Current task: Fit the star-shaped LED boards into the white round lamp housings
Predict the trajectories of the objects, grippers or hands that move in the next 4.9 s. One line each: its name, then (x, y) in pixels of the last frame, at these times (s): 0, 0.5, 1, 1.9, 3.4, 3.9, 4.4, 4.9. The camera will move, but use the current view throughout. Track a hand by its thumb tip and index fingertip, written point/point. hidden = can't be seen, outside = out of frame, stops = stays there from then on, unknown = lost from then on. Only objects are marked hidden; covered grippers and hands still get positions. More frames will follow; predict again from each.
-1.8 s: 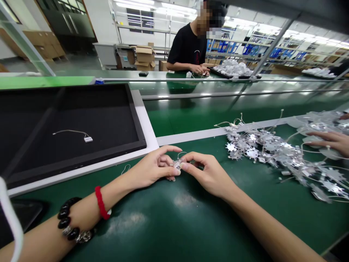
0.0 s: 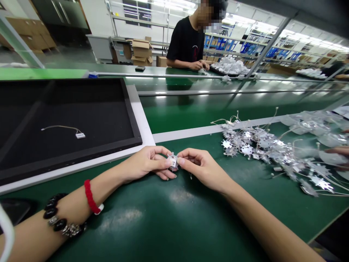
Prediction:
star-shaped LED board with wire: (173, 162) (174, 161) (174, 162) (172, 170) (175, 163) (173, 161) (173, 163) (172, 166)
left hand: (178, 164)/(173, 160) (179, 163)/(172, 159) (178, 164)/(172, 159) (180, 161)/(169, 167) (180, 158)/(170, 164) (178, 156)/(167, 161) (179, 156)/(168, 163) (180, 158)/(168, 165)
right hand: (175, 160)/(173, 162) (178, 157)/(177, 166) (178, 159)/(172, 159) (178, 166)/(180, 174) (183, 152)/(187, 162) (182, 151)/(185, 162) (181, 154)/(185, 163) (177, 159)/(183, 167)

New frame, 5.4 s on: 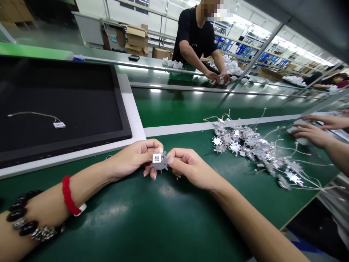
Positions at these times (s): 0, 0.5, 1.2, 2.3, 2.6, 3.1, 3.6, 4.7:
right hand: (163, 159)/(169, 169) (165, 160)/(172, 169) (165, 160)/(171, 170) (170, 151)/(174, 162) (173, 149)/(177, 160) (173, 146)/(177, 159) (172, 147)/(175, 157) (165, 157)/(171, 167)

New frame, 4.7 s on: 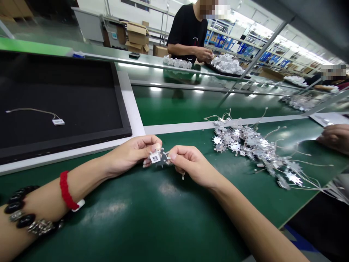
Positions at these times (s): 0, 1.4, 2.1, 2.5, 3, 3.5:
left hand: (167, 146)/(156, 155) (171, 154)/(157, 162) (168, 151)/(155, 159) (165, 143)/(153, 152) (167, 146)/(153, 155) (166, 146)/(155, 154)
right hand: (165, 155)/(171, 165) (171, 148)/(176, 157) (163, 156)/(168, 164) (166, 153)/(170, 163) (170, 146)/(173, 156) (170, 148)/(173, 158)

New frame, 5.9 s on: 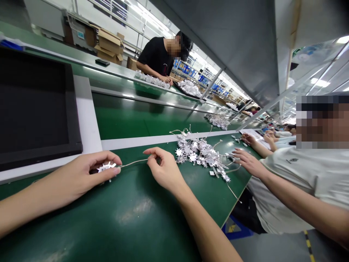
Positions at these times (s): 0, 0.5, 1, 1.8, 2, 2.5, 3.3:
star-shaped LED board with wire: (107, 170) (134, 167) (133, 170) hidden hidden hidden hidden
left hand: (124, 166)/(120, 168) (119, 180)/(125, 166) (117, 187)/(132, 176) (117, 186)/(130, 176) stops
right hand: (150, 158)/(143, 155) (154, 154)/(151, 148) (131, 178)/(132, 163) (147, 159)/(145, 152) (144, 160)/(142, 155) (140, 163)/(138, 158) (141, 161)/(137, 159)

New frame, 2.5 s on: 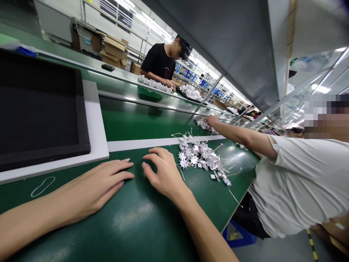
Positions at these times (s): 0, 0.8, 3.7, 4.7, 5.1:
right hand: (144, 164)/(142, 160) (144, 162)/(141, 160) (198, 139)/(192, 131) (183, 135)/(184, 134) (182, 136)/(183, 135)

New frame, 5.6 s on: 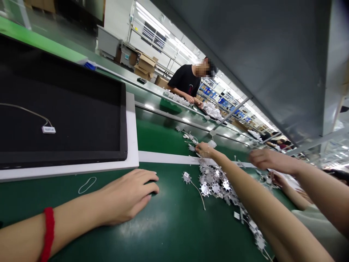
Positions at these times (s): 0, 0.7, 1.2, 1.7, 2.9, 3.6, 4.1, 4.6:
bunch of star-shaped LED boards: (190, 138) (190, 138) (170, 135) (164, 135) (174, 195) stops
star-shaped LED board with wire: hidden hidden (157, 123) (157, 123) hidden (140, 113) (142, 138) (155, 136)
right hand: (193, 150)/(195, 148) (180, 126)/(179, 126) (170, 133)/(172, 133) (163, 137)/(166, 137) (155, 155)/(151, 149) (131, 124)/(133, 114) (142, 143)/(140, 134) (147, 141)/(149, 139)

